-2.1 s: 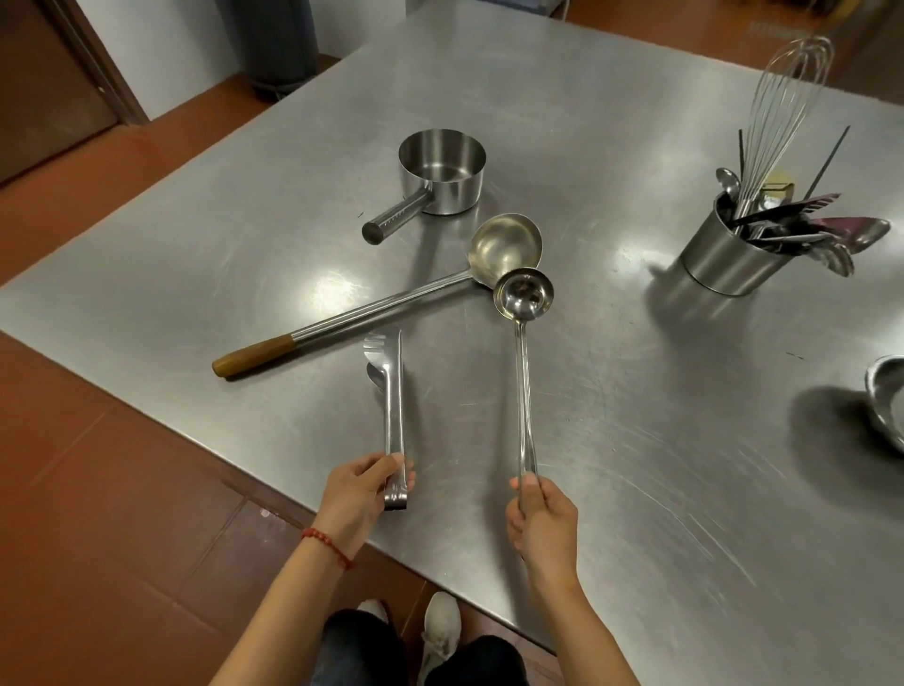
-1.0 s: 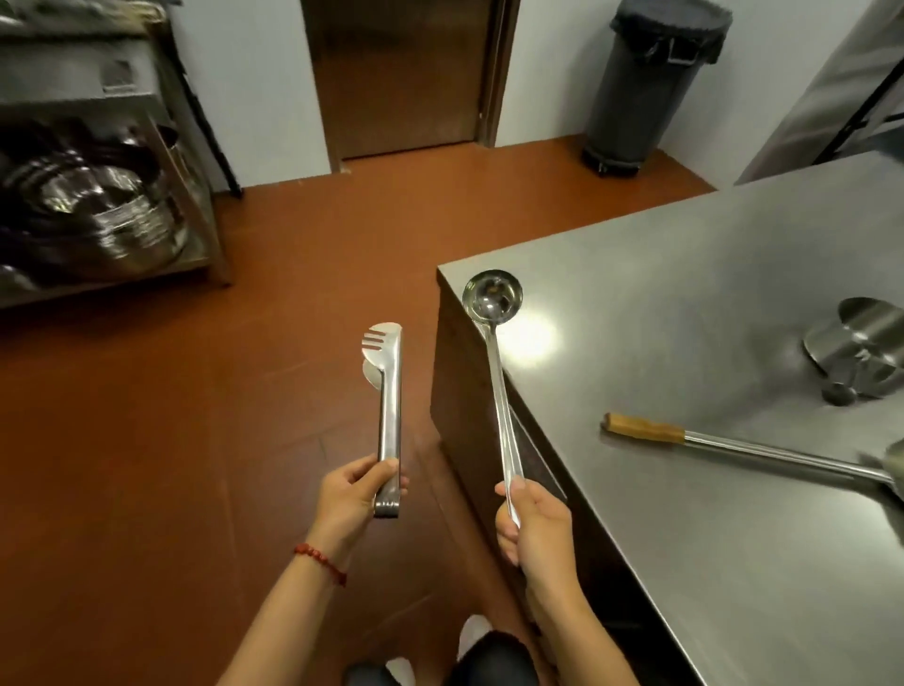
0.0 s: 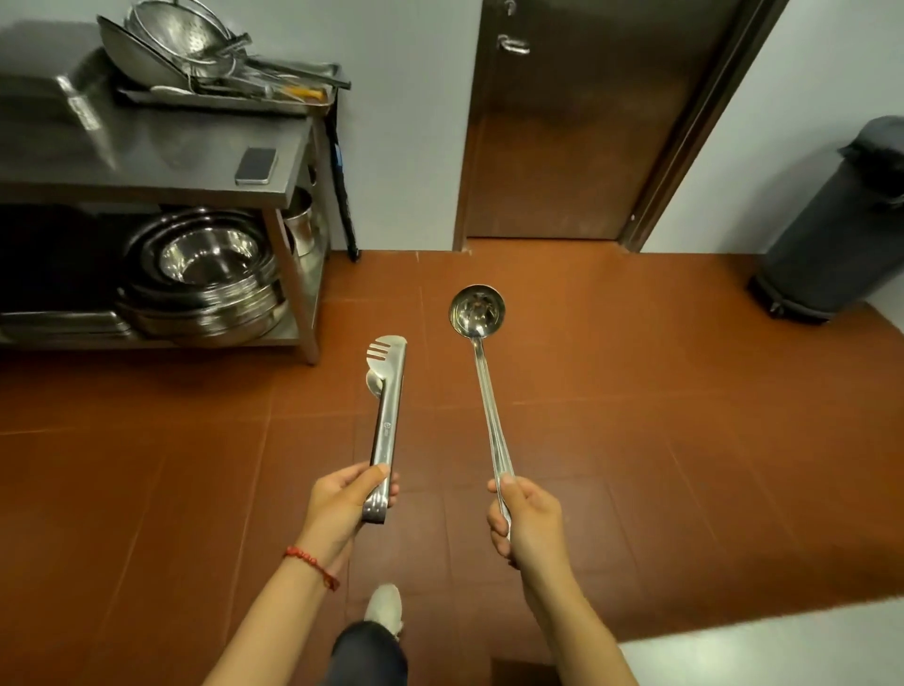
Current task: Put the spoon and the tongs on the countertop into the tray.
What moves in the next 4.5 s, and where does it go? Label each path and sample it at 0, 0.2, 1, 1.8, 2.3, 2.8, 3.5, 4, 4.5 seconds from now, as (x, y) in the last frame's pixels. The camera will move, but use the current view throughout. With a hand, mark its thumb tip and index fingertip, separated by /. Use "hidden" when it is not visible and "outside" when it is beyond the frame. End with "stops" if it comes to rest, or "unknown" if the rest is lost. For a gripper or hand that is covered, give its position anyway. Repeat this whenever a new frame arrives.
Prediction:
steel serving tongs: (387, 421) (370, 314) (403, 135) (318, 42) (275, 12) (226, 6) (203, 17) (202, 18) (215, 29)
small all-steel ladle (spoon): (489, 400) (463, 290) (451, 115) (364, 33) (322, 13) outside (231, 2) (233, 11) (244, 13)
left hand: (388, 466)/(394, 469) (373, 360)/(378, 363) (405, 169)/(407, 168) (324, 73)/(329, 72) (283, 42)/(289, 40) (232, 29)/(237, 34) (212, 40)/(217, 47) (213, 42)/(219, 52) (238, 44)/(229, 55)
right hand: (502, 478)/(484, 495) (476, 365)/(460, 376) (465, 164)/(458, 168) (381, 70)/(377, 77) (346, 45)/(345, 51) (299, 22)/(303, 33) (252, 24)/(253, 27) (254, 26)/(256, 34) (273, 20)/(269, 21)

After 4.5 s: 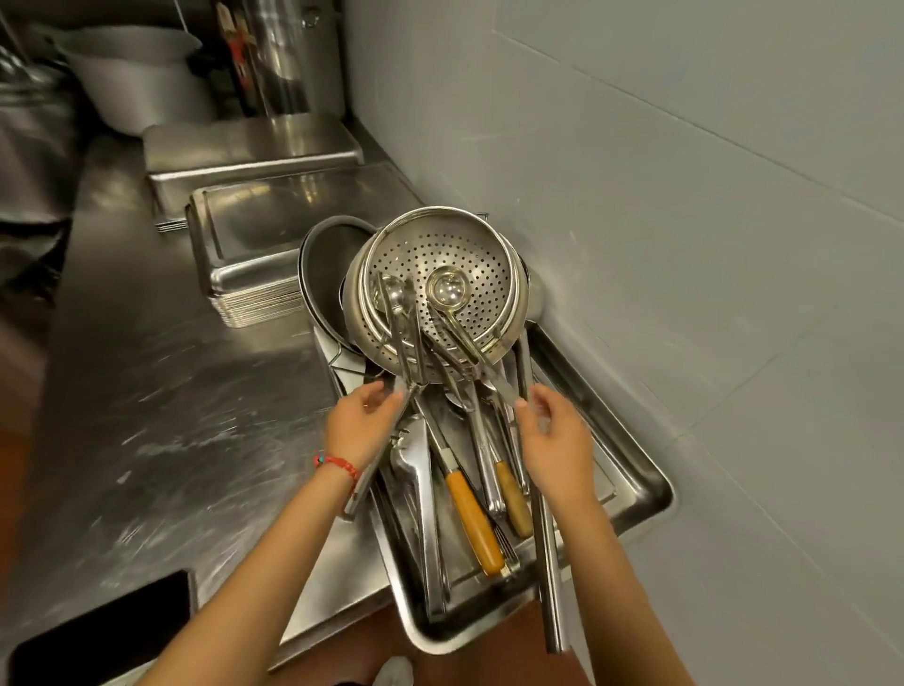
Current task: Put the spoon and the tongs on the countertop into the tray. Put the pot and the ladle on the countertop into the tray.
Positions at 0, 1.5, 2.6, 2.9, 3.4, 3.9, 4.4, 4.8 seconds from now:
left hand: (400, 388)/(386, 383) outside unknown
right hand: (518, 397)/(530, 379) outside unknown

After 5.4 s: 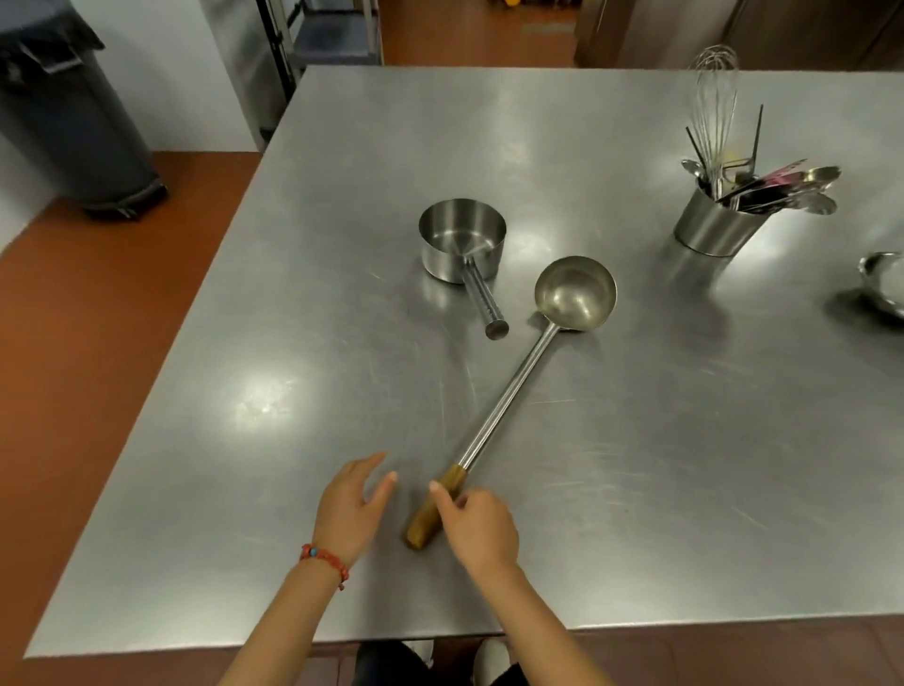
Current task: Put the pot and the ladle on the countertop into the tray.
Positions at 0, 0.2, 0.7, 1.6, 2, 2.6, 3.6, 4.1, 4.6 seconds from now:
small steel saucepan: (463, 243) (463, 243) (463, 243) (462, 243) (461, 260) (302, 314) outside outside hidden
large ladle with wooden handle: (510, 395) (511, 393) (553, 398) (585, 342) (590, 339) (467, 355) outside outside outside
left hand: (391, 474)/(383, 450) (381, 470)/(374, 448) (437, 436)/(431, 414) (496, 290)/(499, 304) (497, 334)/(498, 343) (351, 436)/(359, 445) outside outside outside
right hand: (434, 480)/(449, 515) (423, 486)/(443, 509) (521, 483)/(515, 495) (601, 394)/(582, 421) (609, 386)/(593, 419) (494, 429)/(497, 476) outside outside outside

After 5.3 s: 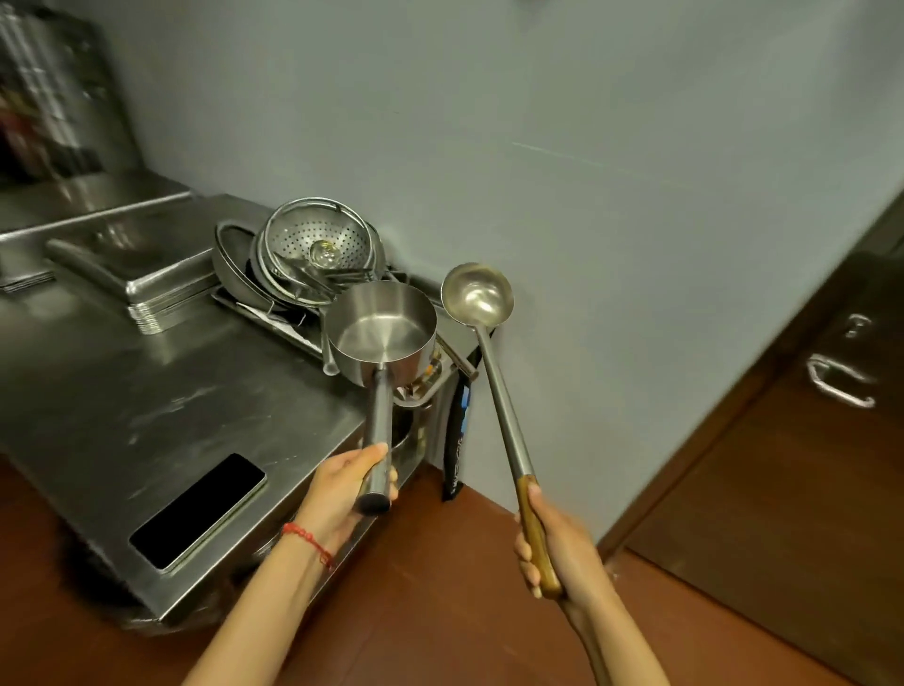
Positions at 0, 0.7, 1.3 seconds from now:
small steel saucepan: (380, 337) (344, 223) (337, 219)
large ladle with wooden handle: (504, 410) (464, 309) (472, 311)
left hand: (387, 443)/(394, 455) (359, 284)/(365, 296) (353, 263)/(352, 273)
right hand: (524, 482)/(511, 527) (484, 342)/(481, 369) (495, 346)/(504, 367)

